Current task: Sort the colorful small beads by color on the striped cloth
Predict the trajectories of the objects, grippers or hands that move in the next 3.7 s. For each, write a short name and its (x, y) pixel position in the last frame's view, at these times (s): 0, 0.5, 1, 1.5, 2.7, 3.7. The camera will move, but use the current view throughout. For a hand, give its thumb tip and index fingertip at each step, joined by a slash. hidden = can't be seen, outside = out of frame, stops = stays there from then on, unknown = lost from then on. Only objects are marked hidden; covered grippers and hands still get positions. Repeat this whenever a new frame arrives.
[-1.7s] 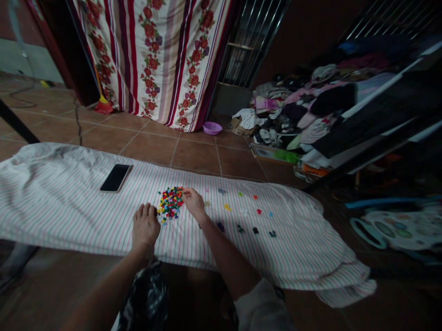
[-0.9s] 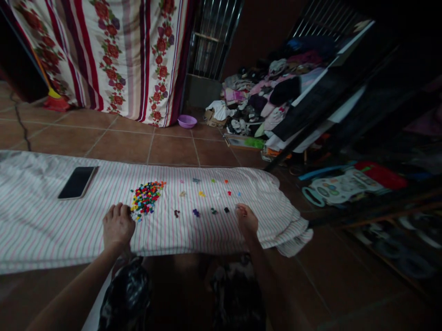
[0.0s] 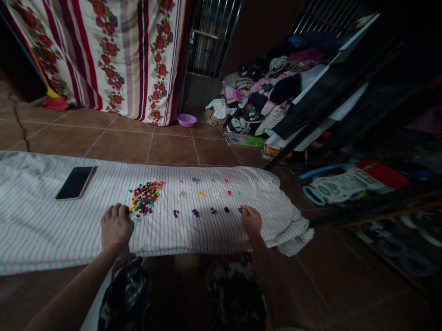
right hand: (244, 210)/(240, 208) (240, 210)/(238, 206) (244, 208)/(240, 205) (183, 198)/(177, 198) (160, 188)/(156, 190) (159, 194)/(162, 193)

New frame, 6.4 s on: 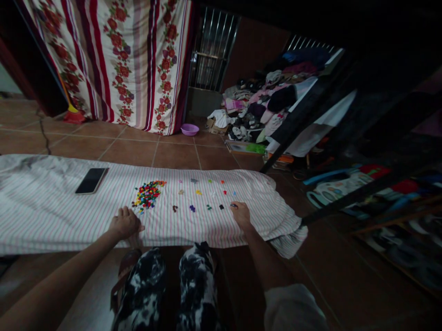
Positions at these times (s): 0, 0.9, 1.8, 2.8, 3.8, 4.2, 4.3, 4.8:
right hand: (232, 208)/(229, 205) (231, 207)/(227, 204) (192, 213)/(189, 207) (204, 210)/(201, 208) (220, 210)/(216, 209) (218, 210)/(215, 210) (219, 209)/(215, 211) (228, 204)/(224, 203)

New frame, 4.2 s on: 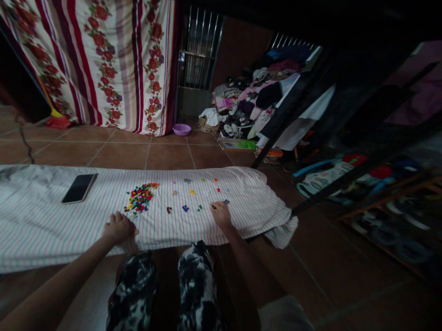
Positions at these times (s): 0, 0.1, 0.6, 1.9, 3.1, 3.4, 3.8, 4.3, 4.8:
right hand: (213, 208)/(209, 208) (213, 207)/(209, 208) (221, 201)/(218, 200) (212, 194)/(209, 191) (145, 202)/(143, 204) (144, 203)/(140, 204) (148, 202)/(145, 203) (145, 193)/(147, 194) (151, 199)/(149, 199)

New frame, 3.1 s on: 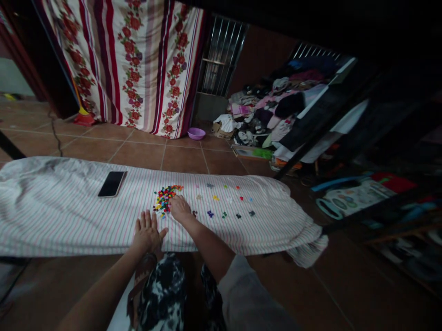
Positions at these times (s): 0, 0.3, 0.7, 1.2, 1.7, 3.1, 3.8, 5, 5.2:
pink bead: hidden hidden hidden (175, 197) (177, 200) (202, 186) (199, 186) hidden hidden
right hand: (172, 204)/(169, 205) (170, 205)/(167, 206) (174, 204)/(171, 205) (173, 195)/(174, 196) (178, 202)/(175, 201) (204, 188)/(199, 186) (202, 187)/(195, 185) (186, 187)/(182, 188) (189, 189)/(185, 188)

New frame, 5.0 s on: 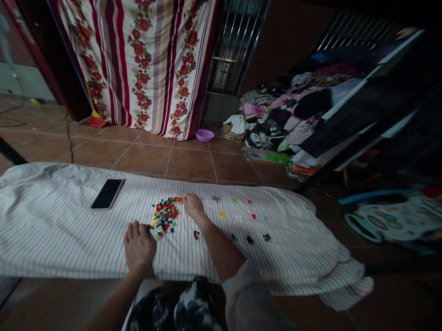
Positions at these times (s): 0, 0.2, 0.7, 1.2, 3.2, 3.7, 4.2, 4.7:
orange bead: (184, 199) (189, 198) (200, 202) (238, 202) hidden (248, 201) stops
right hand: (187, 200)/(183, 200) (191, 202)/(186, 200) (201, 204)/(196, 201) (239, 203)/(233, 200) unknown

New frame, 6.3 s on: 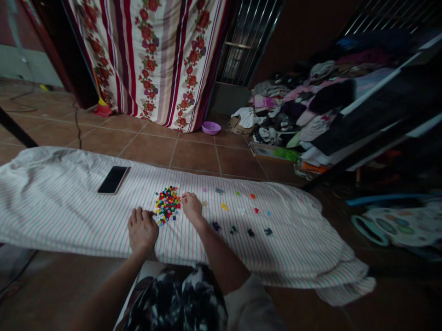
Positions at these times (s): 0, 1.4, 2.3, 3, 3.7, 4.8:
dark gray bead: (183, 196) (275, 233) (270, 234) hidden hidden hidden
right hand: (185, 199)/(182, 197) (280, 238)/(273, 231) (275, 240)/(271, 233) unknown

